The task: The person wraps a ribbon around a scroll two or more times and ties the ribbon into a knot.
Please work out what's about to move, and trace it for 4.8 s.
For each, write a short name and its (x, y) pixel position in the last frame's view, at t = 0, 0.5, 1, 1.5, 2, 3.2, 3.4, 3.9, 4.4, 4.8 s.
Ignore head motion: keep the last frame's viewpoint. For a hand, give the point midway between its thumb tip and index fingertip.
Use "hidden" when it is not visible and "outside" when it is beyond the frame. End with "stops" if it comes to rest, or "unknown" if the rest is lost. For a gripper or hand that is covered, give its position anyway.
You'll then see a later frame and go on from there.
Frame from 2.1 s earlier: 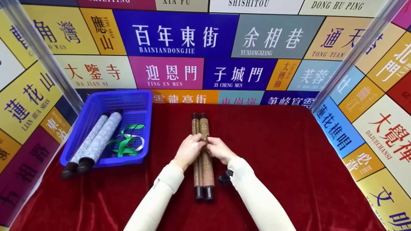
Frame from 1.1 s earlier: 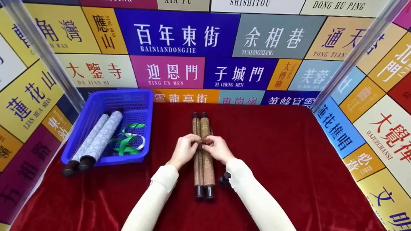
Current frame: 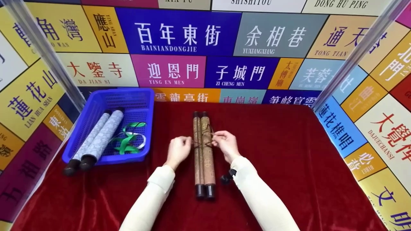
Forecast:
brown patterned scroll: (204, 153) (204, 153) (204, 153) (204, 153) (204, 153) (204, 153) (204, 153) (203, 153) (201, 144) (202, 147)
left hand: (196, 138) (183, 146) (195, 146) (192, 146) (184, 145) (179, 146) (180, 146) (180, 147) (195, 146) (185, 138)
right hand: (217, 134) (226, 136) (221, 136) (210, 147) (221, 143) (223, 140) (216, 137) (205, 144) (204, 136) (205, 139)

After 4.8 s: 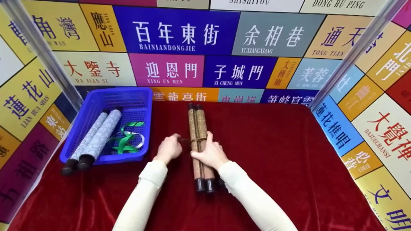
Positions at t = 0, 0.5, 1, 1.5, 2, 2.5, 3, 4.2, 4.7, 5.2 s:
brown patterned scroll: (200, 146) (195, 150) (210, 132) (219, 125) (209, 136) (194, 152) (190, 156) stops
thin brown ribbon: (199, 140) (194, 143) (209, 125) (218, 118) (208, 130) (193, 145) (190, 148) stops
left hand: (184, 137) (177, 137) (180, 145) (180, 145) (179, 143) (181, 138) (189, 140) (184, 138) (183, 140) (183, 141)
right hand: (204, 138) (199, 142) (213, 124) (221, 117) (212, 129) (197, 145) (193, 148) (205, 146) stops

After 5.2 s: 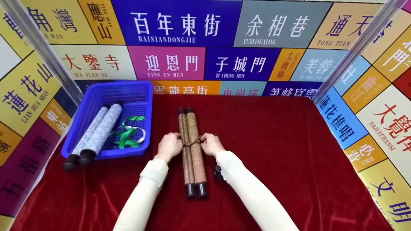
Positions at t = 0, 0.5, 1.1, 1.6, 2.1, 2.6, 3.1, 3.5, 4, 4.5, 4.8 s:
brown patterned scroll: (191, 150) (191, 150) (191, 150) (191, 150) (191, 150) (191, 150) (193, 149) (202, 147) stops
thin brown ribbon: (191, 143) (190, 142) (190, 143) (190, 143) (191, 143) (193, 142) (195, 140) (203, 140) (204, 139) (205, 138) (208, 137)
left hand: (184, 135) (182, 138) (183, 138) (182, 138) (183, 138) (190, 141) (195, 141) (202, 140) (203, 139) (202, 135) (210, 133)
right hand: (206, 140) (203, 138) (203, 140) (203, 136) (203, 137) (209, 137) (210, 137) (218, 134) (220, 132) stops

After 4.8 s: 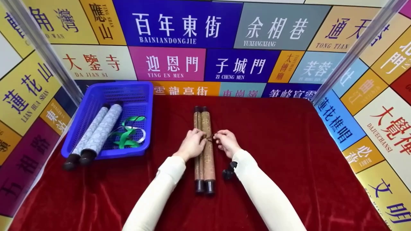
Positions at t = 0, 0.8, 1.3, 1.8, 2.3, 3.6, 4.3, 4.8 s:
left hand: (210, 134) (211, 134) (209, 132) (206, 129) (199, 127) (205, 125) (198, 122) (213, 130)
right hand: (220, 131) (220, 131) (222, 130) (224, 131) (224, 127) (221, 122) (216, 121) (207, 125)

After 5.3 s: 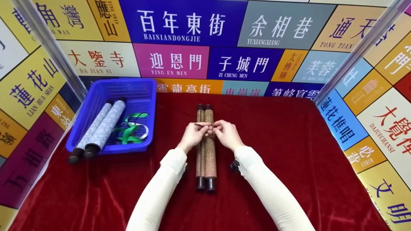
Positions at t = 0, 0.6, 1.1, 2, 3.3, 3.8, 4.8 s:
left hand: (214, 123) (212, 122) (214, 125) (215, 128) (192, 129) (204, 123) (200, 133)
right hand: (218, 123) (216, 125) (214, 130) (212, 129) (225, 134) (217, 130) (221, 135)

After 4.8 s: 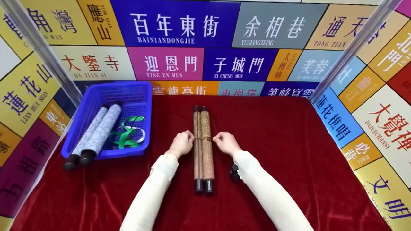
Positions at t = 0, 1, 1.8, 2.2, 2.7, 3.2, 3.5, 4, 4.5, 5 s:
left hand: (197, 135) (209, 128) (208, 131) (209, 131) (209, 131) (209, 131) (209, 130) (207, 131) stops
right hand: (218, 137) (213, 126) (210, 131) (209, 132) (210, 134) (210, 131) (210, 131) (209, 132) (217, 132) (209, 129)

